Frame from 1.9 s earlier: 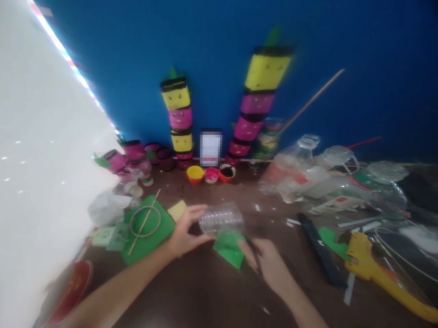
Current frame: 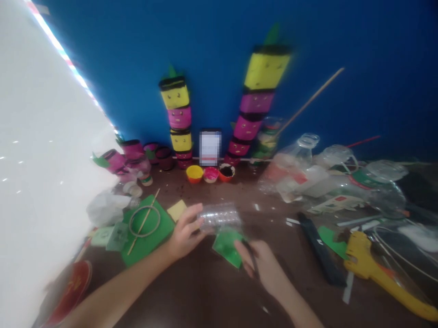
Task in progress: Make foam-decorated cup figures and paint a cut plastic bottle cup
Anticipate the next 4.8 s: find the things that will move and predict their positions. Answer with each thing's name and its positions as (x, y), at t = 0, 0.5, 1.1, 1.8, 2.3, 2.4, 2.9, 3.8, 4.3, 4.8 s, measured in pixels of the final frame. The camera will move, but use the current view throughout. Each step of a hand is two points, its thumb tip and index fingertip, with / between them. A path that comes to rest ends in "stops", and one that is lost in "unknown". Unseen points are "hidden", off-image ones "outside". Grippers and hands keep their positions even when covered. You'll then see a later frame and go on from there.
clear cut plastic bottle cup: (220, 218) (219, 217) (219, 216) (220, 216) (215, 211) (209, 203) (194, 193) (197, 194) (207, 213) (222, 243)
black-handled scissors: (248, 250) (248, 249) (248, 246) (246, 246) (259, 232) (260, 229) (255, 228) (253, 217) (256, 210) (259, 212)
left hand: (207, 230)/(202, 220) (207, 229)/(202, 218) (208, 229)/(200, 214) (209, 230)/(202, 212) (208, 231)/(198, 205) (201, 219)/(196, 204) (179, 194)/(198, 198) (187, 205)/(197, 199) (204, 229)/(200, 200) (210, 254)/(215, 218)
right hand: (231, 242)/(250, 266) (231, 244)/(246, 263) (234, 241)/(251, 263) (231, 242)/(246, 261) (244, 228)/(254, 247) (246, 228)/(249, 236) (244, 232)/(245, 232) (253, 226)/(258, 219) (256, 225)/(254, 220) (233, 233)/(224, 234)

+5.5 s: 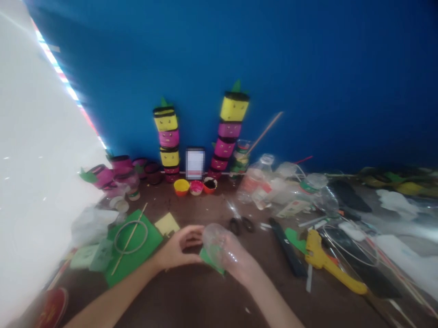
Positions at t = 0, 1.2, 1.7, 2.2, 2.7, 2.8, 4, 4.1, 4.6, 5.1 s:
clear cut plastic bottle cup: (220, 247) (191, 191) (119, 153) (113, 163) (111, 146) (112, 158) (172, 180) (180, 195) (190, 218) (192, 222)
left hand: (200, 263)/(204, 228) (194, 242)/(199, 233) (194, 245)/(201, 234) (194, 246)/(202, 235) (195, 246)/(202, 237) (195, 246)/(202, 237) (175, 218)/(176, 211) (174, 219)/(172, 208) (188, 232)/(184, 214) (188, 235)/(184, 217)
right hand: (226, 234)/(214, 234) (203, 192)/(201, 194) (125, 145)/(136, 150) (113, 158)/(118, 155) (112, 149)/(119, 144) (113, 151)/(119, 147) (182, 180)/(183, 182) (191, 194)/(190, 196) (207, 235)/(207, 239) (276, 272)/(272, 268)

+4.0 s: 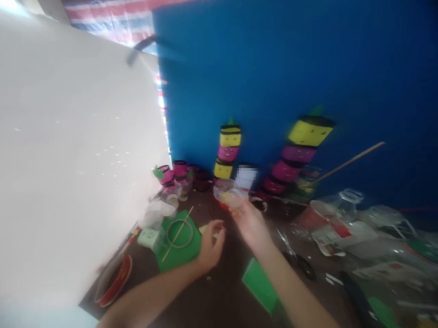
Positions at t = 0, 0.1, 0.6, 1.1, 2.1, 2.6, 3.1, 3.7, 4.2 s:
clear cut plastic bottle cup: (229, 194) (234, 210) (239, 237) (239, 242) (237, 244) stops
left hand: (223, 231)/(224, 225) (223, 232)/(220, 220) (237, 251)/(232, 231) (235, 254)/(231, 233) (231, 256)/(229, 235) stops
right hand: (242, 197)/(239, 199) (248, 214)/(244, 215) (260, 263)/(256, 266) outside outside outside outside outside outside

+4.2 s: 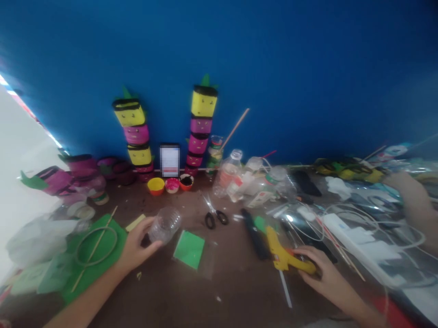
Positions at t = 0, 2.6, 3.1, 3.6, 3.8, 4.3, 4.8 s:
clear cut plastic bottle cup: (164, 226) (148, 210) (148, 210) (148, 213) (150, 212) stops
yellow hot glue gun: (284, 256) hidden hidden (276, 250) stops
left hand: (159, 238)/(157, 219) (152, 220)/(136, 206) (151, 220)/(136, 206) (148, 221)/(141, 207) (150, 221)/(145, 207) (151, 221)/(148, 208) (153, 221)/(149, 210)

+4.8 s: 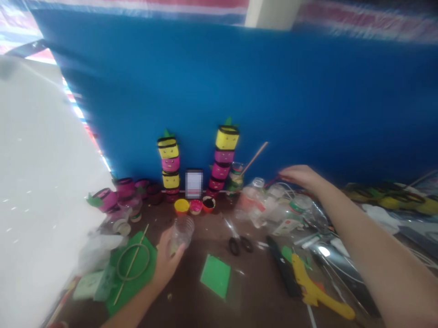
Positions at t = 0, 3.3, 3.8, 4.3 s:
orange paper cup: hidden hidden (257, 187) (215, 223)
red paintbrush: (273, 180) hidden (279, 116) (218, 191)

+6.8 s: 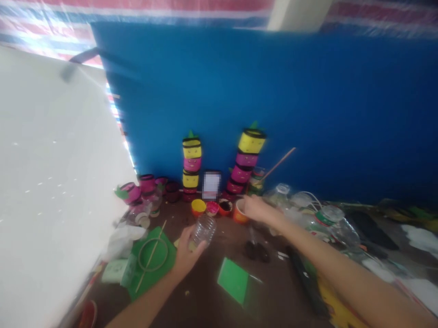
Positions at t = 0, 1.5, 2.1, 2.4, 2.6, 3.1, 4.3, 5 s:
clear cut plastic bottle cup: (203, 232) (205, 234) (217, 234) stops
red paintbrush: (248, 190) (272, 206) (273, 205) (274, 206) (276, 206) (280, 206) (290, 218) (290, 223)
left hand: (202, 240)/(198, 227) (204, 244)/(200, 227) (217, 244)/(210, 225) stops
right hand: (238, 210)/(239, 206) (262, 204)/(261, 212) (267, 200)/(263, 210) (270, 203)/(267, 211) (266, 203)/(263, 211) (274, 201)/(272, 208) (282, 215)/(276, 215) (280, 218)/(273, 214)

